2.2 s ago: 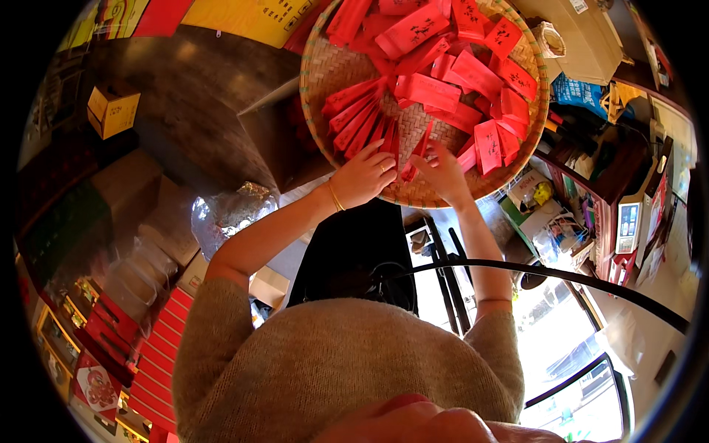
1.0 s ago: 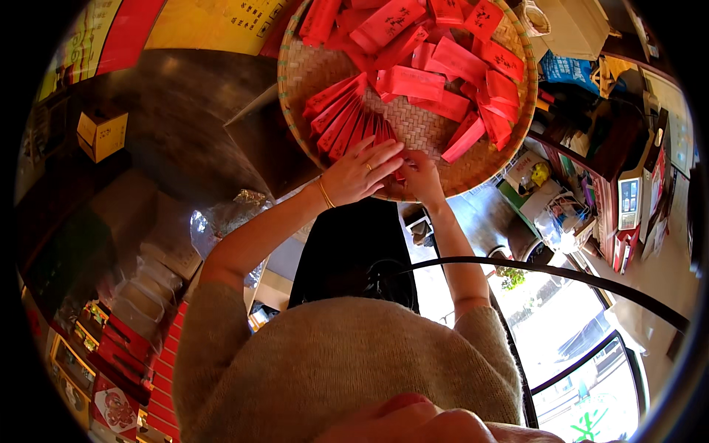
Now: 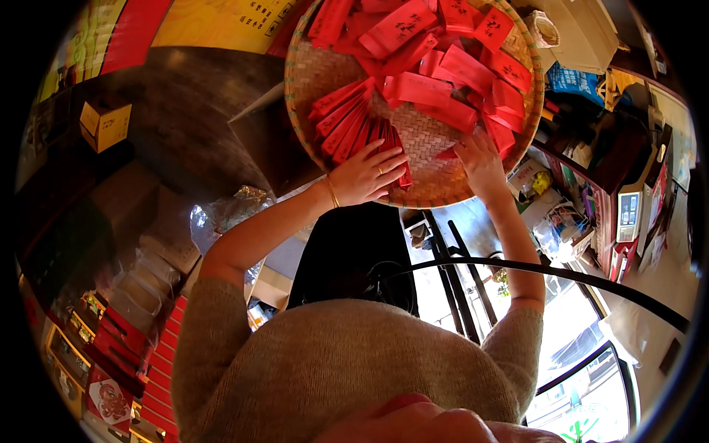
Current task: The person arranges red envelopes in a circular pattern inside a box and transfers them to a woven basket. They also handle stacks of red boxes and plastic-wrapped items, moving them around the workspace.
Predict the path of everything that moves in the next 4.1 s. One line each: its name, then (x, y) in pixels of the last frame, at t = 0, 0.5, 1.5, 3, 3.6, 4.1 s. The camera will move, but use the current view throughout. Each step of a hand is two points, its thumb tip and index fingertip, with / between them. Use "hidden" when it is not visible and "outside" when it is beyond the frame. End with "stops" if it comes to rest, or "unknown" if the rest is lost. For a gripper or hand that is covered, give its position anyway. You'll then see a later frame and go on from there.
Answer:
red envelope: (453, 151) (423, 155) hidden hidden hidden hidden
red envelope: (500, 135) (500, 135) (419, 166) hidden hidden hidden
red envelope: (420, 90) (420, 90) (420, 90) (414, 91) (438, 143) (436, 167)
left hand: (384, 195)/(405, 169) (390, 201)/(418, 165) (393, 196)/(417, 165) (405, 203)/(432, 172) (404, 203)/(432, 172) (413, 206)/(438, 166)
right hand: (460, 158)/(460, 148) (410, 163)/(410, 144) (424, 166)/(422, 160) (421, 116)/(428, 85) (450, 180)/(450, 148) (445, 175)/(441, 155)

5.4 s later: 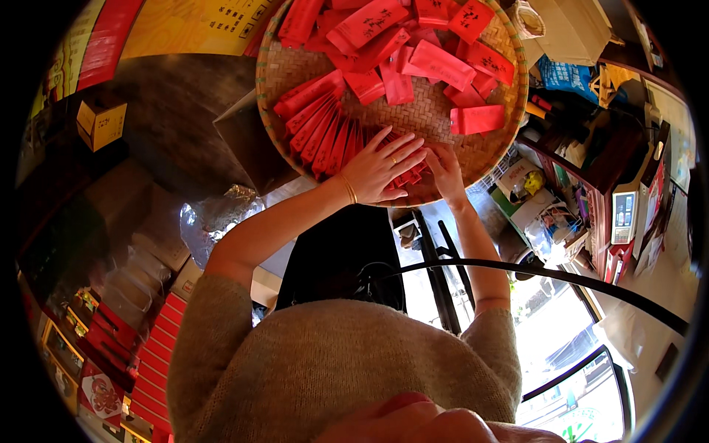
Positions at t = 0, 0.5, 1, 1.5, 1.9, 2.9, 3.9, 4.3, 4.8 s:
red envelope: (477, 120) (472, 117) (427, 137) (429, 145) hidden hidden hidden hidden hidden
red envelope: (465, 99) (465, 99) (465, 99) (465, 99) (465, 111) (398, 108) hidden hidden hidden
right hand: (428, 153)/(427, 149) (475, 128)/(479, 100) (434, 140)/(439, 135) (455, 124)/(473, 108) (461, 119)/(465, 106) (421, 131)/(411, 110) (435, 154)/(441, 136) (439, 162)/(449, 143) (444, 156)/(459, 141)

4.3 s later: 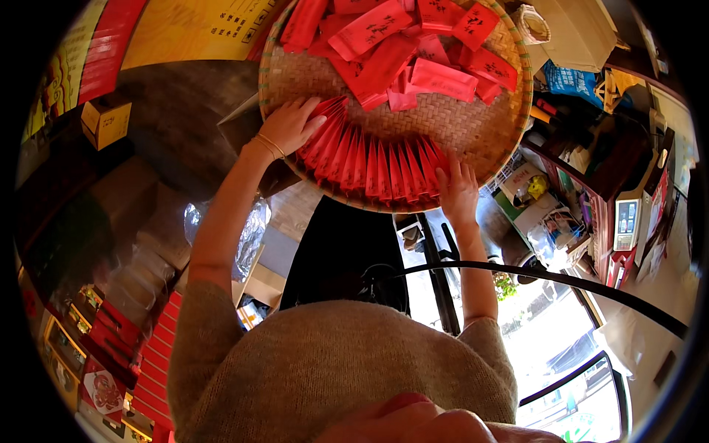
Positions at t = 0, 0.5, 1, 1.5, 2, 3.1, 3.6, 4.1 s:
red envelope: (443, 80) (443, 80) (443, 80) (436, 80) (455, 153) hidden hidden hidden
red envelope: (492, 68) (492, 68) (492, 68) (492, 68) (492, 68) (469, 126) (466, 156) hidden
red envelope: (486, 91) (486, 91) (486, 91) (486, 91) (486, 91) (486, 91) (486, 91) (477, 127)
left hand: (320, 116)/(317, 96) (320, 107)/(312, 87) (415, 183)/(433, 155) (434, 200)/(454, 167) (436, 201)/(453, 164) (438, 201)/(457, 161) (445, 195)/(457, 150) (445, 197)/(461, 151)
right hand: (441, 169)/(452, 149) (446, 163)/(462, 148) (443, 171)/(451, 145) (449, 94)/(444, 64) (457, 151)/(454, 142) (478, 134)/(484, 126) (479, 106)/(489, 80) (482, 148)/(475, 129)

